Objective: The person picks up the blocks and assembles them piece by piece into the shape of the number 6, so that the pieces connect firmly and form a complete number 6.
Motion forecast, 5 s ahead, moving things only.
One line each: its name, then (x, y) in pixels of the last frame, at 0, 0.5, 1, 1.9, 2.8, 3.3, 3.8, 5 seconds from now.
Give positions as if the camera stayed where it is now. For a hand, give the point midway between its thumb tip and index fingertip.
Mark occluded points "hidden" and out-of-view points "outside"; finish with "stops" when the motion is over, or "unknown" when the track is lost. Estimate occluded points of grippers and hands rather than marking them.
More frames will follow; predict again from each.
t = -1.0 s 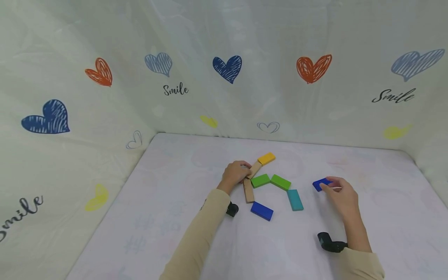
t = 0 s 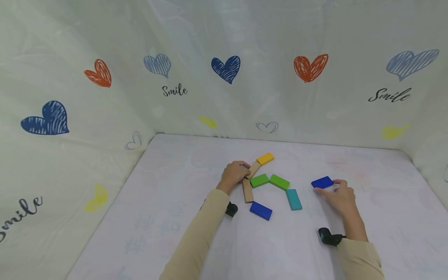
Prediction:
blue rectangular block: (322, 183) (322, 183) (322, 187) (313, 203) (302, 215) (293, 217) (287, 216) (284, 214)
right hand: (329, 187) (327, 187) (328, 192) (318, 206) (305, 221) (296, 225) (296, 221) (293, 218)

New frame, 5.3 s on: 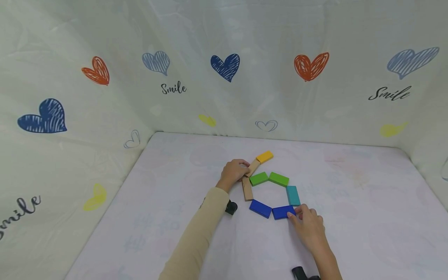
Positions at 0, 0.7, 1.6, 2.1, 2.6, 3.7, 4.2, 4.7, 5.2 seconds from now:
right hand: (292, 216) (292, 217) (301, 204) (301, 203) (301, 203) (289, 180) stops

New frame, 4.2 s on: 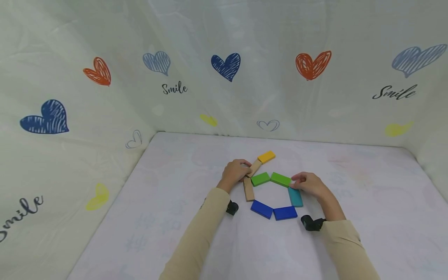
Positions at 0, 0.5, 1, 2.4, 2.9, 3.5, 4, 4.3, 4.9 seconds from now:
left hand: (249, 170) (249, 170) (249, 170) (243, 174) (243, 186) (246, 190) stops
right hand: (292, 184) (291, 181) (290, 182) (298, 192) stops

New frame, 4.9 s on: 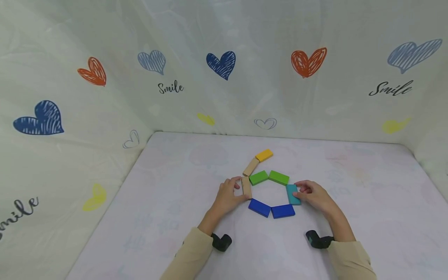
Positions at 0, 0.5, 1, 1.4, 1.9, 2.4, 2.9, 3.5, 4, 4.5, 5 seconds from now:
left hand: (243, 188) (249, 180) (253, 180) (253, 180) (253, 180) (252, 180) (260, 177) (278, 179) stops

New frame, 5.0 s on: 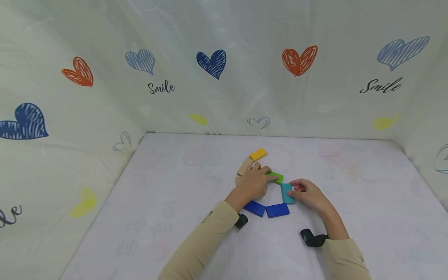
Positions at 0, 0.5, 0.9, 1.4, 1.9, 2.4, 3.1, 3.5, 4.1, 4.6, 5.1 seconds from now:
left hand: (272, 181) (272, 181) (272, 182) (272, 182) (274, 189) (274, 212) (272, 214) (272, 212) (249, 168) (248, 158) (253, 156)

